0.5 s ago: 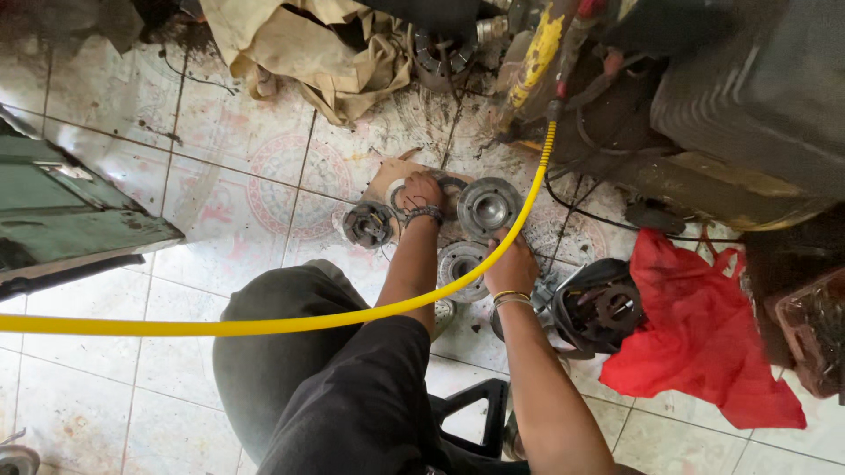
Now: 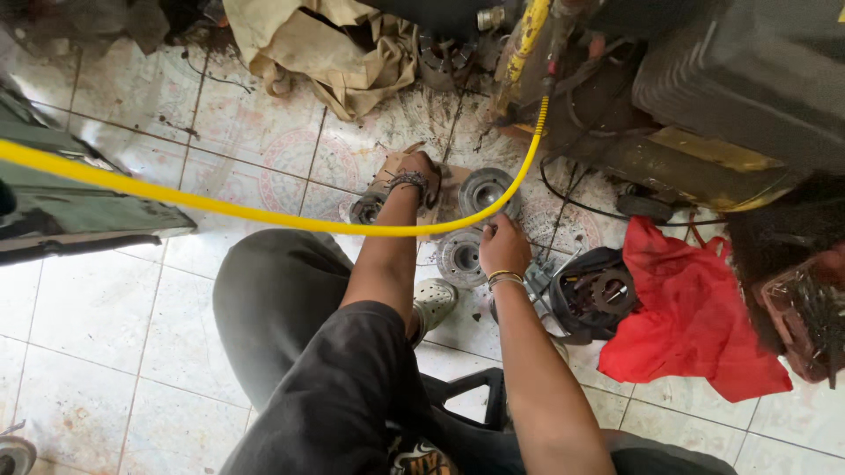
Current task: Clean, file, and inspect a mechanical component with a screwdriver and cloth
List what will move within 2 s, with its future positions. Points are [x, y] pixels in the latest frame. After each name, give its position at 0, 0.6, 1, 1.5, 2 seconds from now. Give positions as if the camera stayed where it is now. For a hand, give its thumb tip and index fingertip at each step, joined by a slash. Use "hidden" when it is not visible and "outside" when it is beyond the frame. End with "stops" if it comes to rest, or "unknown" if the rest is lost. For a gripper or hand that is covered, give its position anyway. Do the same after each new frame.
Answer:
dark flat metal ring: hidden [485, 204] [444, 227] [225, 367] [182, 379]
long flat metal file: hidden [503, 194] [488, 228] [323, 358] [220, 339]
left hand: [439, 175]/[425, 174] [480, 176]/[475, 178] [420, 207]/[405, 216] [165, 372]/[166, 337] [146, 382]/[144, 363]
right hand: [488, 228]/[490, 225] [489, 205]/[508, 204] [448, 228]/[475, 211] [255, 344]/[253, 331] [201, 364]/[205, 348]

